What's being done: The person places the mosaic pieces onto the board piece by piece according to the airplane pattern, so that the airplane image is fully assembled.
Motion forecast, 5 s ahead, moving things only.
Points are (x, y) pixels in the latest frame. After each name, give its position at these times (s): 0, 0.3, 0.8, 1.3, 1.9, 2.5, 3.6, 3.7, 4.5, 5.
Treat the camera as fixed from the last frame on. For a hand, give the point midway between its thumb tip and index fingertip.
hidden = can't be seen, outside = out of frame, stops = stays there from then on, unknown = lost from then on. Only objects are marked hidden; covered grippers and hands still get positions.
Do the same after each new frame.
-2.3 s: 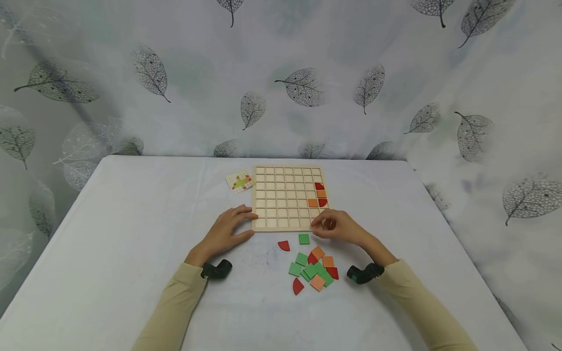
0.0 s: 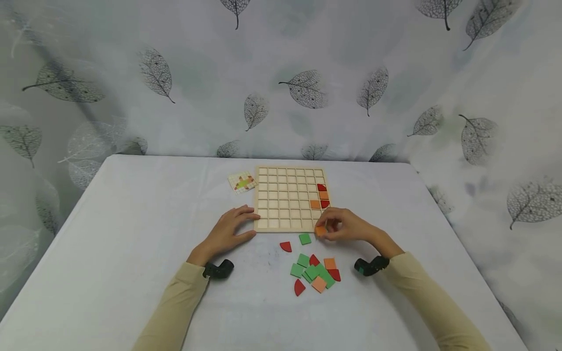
orange square tile: (321, 231) (322, 223) (323, 213) (323, 205) (319, 197) (314, 195) stops
right hand: (323, 233) (324, 224) (325, 214) (325, 206) (320, 196) (315, 196) (319, 198) (319, 198) (322, 211) (314, 227)

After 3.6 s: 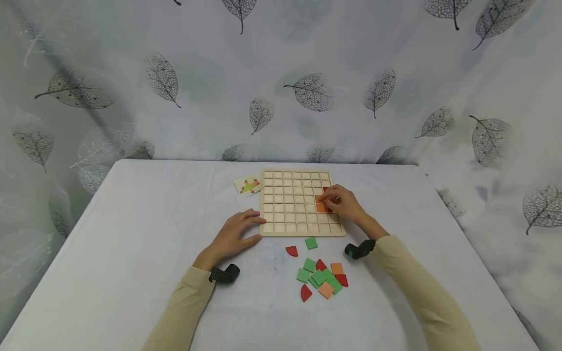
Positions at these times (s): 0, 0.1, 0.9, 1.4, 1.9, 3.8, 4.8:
green square tile: (311, 244) (311, 244) (311, 244) (311, 244) (311, 243) (316, 232) (316, 208)
right hand: (325, 201) (326, 201) (329, 215) (321, 232) (317, 244) (318, 234) (321, 209)

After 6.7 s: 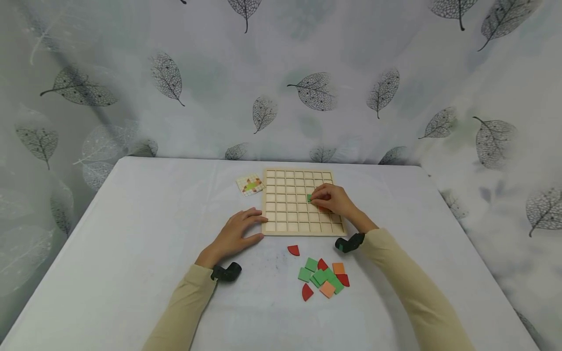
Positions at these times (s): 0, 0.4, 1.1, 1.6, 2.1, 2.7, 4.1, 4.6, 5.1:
green square tile: (312, 264) (312, 264) (312, 264) (312, 264) (312, 264) (312, 264) (308, 258) (310, 256) (313, 249)
right hand: (314, 201) (315, 201) (321, 205) (319, 217) (318, 234) (316, 255) (311, 262) (312, 259) (314, 252)

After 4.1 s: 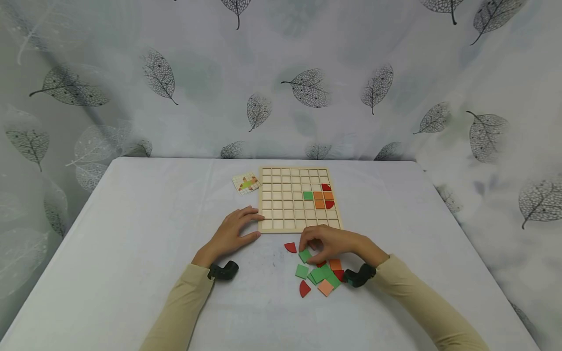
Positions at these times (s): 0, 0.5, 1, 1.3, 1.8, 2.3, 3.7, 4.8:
green square tile: (305, 255) (306, 253) (309, 247) (312, 234) (312, 220) (314, 209) (308, 203) (309, 204)
right hand: (307, 259) (309, 256) (311, 249) (313, 237) (316, 221) (316, 211) (313, 206) (308, 230)

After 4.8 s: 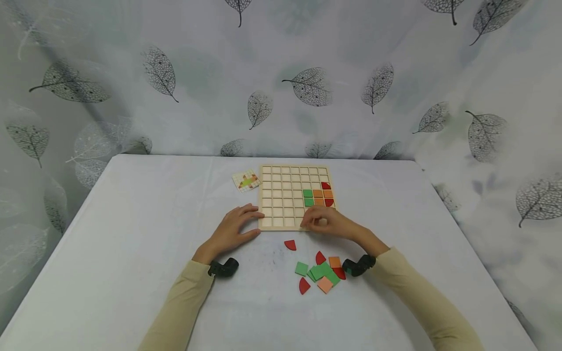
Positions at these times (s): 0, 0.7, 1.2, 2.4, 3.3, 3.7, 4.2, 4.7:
green square tile: (317, 272) (317, 272) (316, 271) (312, 265) (312, 250) (311, 238) (308, 223) (306, 212)
right hand: (308, 228) (313, 254) (318, 270) (314, 270) (313, 256) (312, 242) (310, 225) (307, 213)

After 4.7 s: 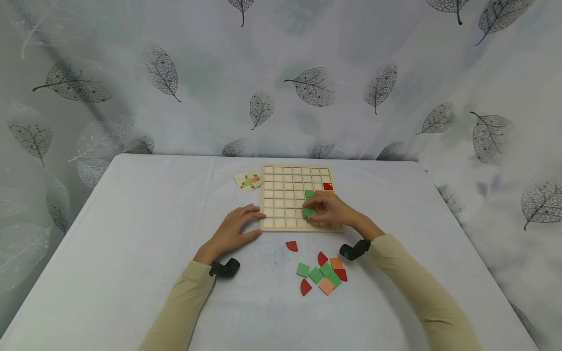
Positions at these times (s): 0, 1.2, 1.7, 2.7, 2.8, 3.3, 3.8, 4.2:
green square tile: (308, 213) (300, 204) stops
right hand: (309, 213) (304, 206) (304, 206) (308, 222) (307, 227) (305, 252) (306, 267) (305, 272)

